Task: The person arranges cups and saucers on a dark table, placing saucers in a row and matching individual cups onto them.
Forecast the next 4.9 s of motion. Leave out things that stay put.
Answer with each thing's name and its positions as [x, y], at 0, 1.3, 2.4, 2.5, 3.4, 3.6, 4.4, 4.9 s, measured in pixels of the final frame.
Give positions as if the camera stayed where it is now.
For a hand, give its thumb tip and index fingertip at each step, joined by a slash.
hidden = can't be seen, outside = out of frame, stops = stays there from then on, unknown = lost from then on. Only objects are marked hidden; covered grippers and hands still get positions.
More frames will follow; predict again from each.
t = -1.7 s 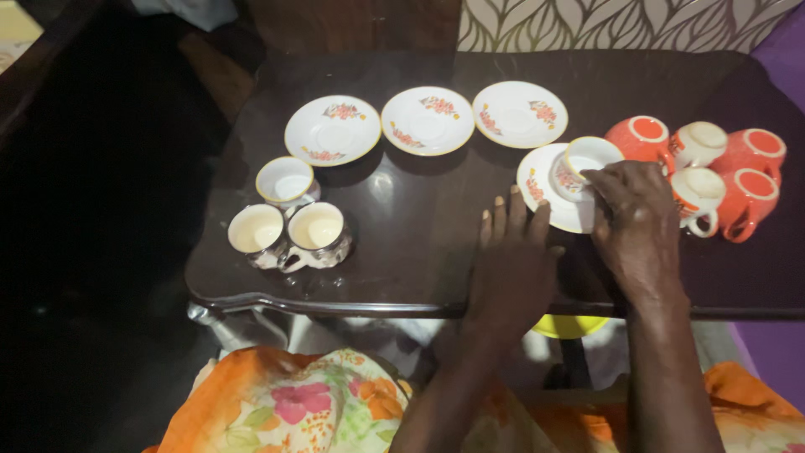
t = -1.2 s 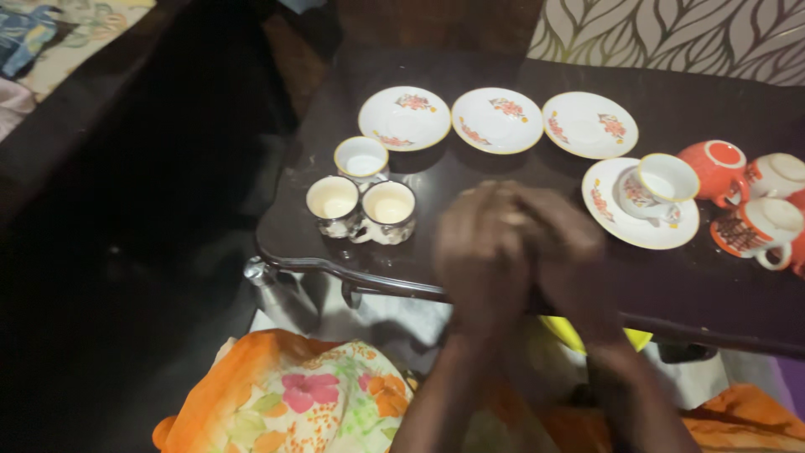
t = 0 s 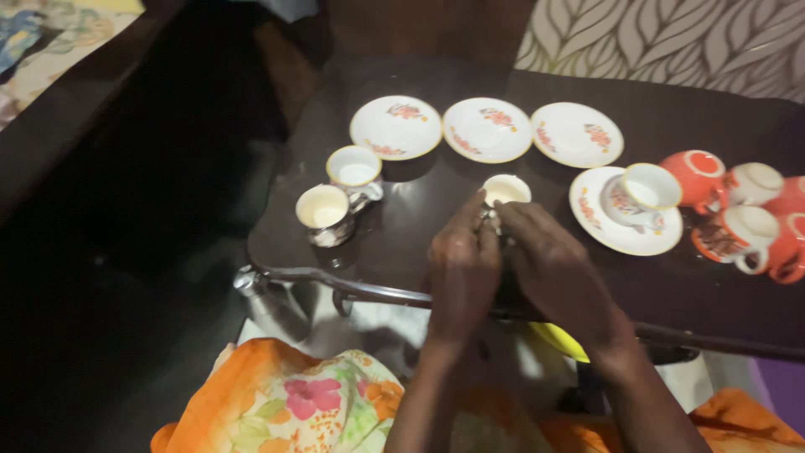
dark patterned cup: [504, 201] [592, 124] [584, 127] stops
dark patterned cup: [326, 215] [326, 215] [336, 214] [337, 213] [365, 221] [401, 211] [442, 126] [426, 136]
small white floral cup: [355, 172] [355, 172] [355, 172] [355, 172] [370, 190] [404, 172] [494, 123] [489, 131]
left hand: [486, 217]/[484, 192] [582, 138]/[585, 130] [380, 195]/[375, 186] [342, 220]/[318, 199] [363, 246]/[360, 184] [405, 238]/[400, 176] [448, 137]/[455, 104] [425, 135]/[438, 127]
right hand: [508, 242]/[500, 209] [605, 139]/[597, 125] [478, 192]/[450, 173] [441, 211]/[412, 192] [388, 213]/[382, 205] [426, 193]/[417, 188] [501, 135]/[501, 129] [495, 145]/[492, 138]

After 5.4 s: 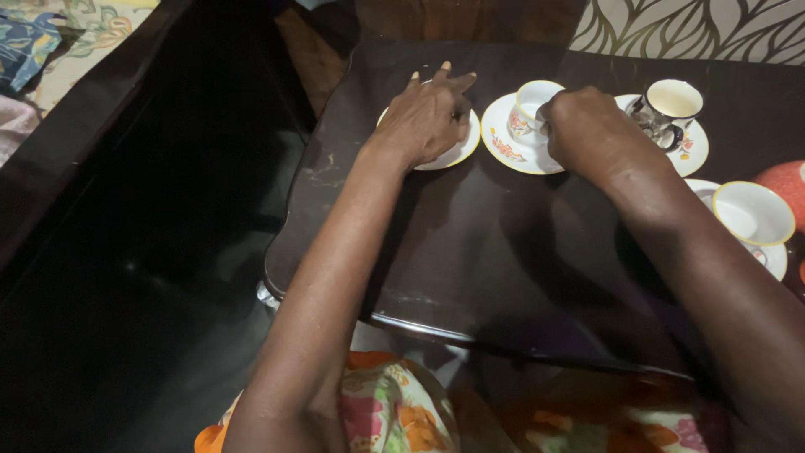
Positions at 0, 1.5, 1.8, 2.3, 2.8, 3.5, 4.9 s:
dark patterned cup: [445, 116] [435, 113] [417, 131] [391, 152] [373, 142] stops
small white floral cup: [536, 111] [550, 112] [550, 112] [550, 112] [550, 112] [536, 117] [486, 161]
white floral saucer: [440, 142] [424, 137] [409, 158] [385, 174] [368, 165] stops
white floral saucer: [525, 136] [525, 136] [525, 136] [525, 136] [525, 136] [527, 137] [485, 179]
white floral saucer: [662, 140] [662, 140] [662, 140] [662, 140] [662, 140] [662, 140] [647, 125]
left hand: [461, 120]/[466, 121] [389, 145]/[378, 130] [372, 169]/[367, 164] [340, 178]/[332, 175] [446, 211]/[426, 183] [477, 264]/[471, 218] [477, 238]/[486, 228]
right hand: [560, 130]/[543, 121] [467, 188]/[455, 166] [452, 199]/[438, 183] [433, 222]/[409, 202] [536, 187]/[529, 171] [542, 189]/[541, 183] [621, 163]/[623, 164]

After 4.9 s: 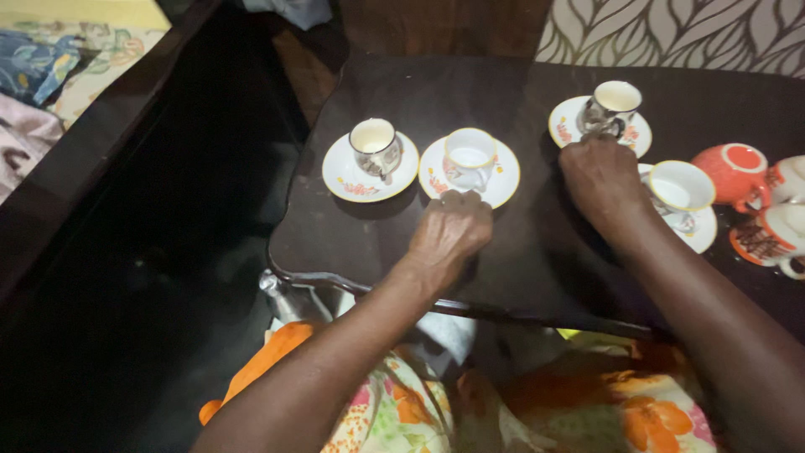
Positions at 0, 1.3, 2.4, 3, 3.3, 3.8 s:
dark patterned cup: [609, 109] [609, 109] [609, 109] [558, 126] stops
small white floral cup: [469, 159] [466, 149] [464, 128] stops
white floral saucer: [469, 175] [464, 165] [462, 144] stops
white floral saucer: [600, 130] [556, 143] [558, 144] [552, 147] stops
left hand: [464, 226]/[471, 218] [471, 220]/[477, 206] [465, 196]/[472, 186] [476, 197]/[476, 193] [479, 197]/[476, 191] [501, 208]/[502, 200]
right hand: [583, 162]/[585, 164] [555, 185]/[554, 180] [559, 189]/[556, 177] [594, 138]/[566, 118] [564, 135]/[569, 131] [613, 138]/[611, 114]

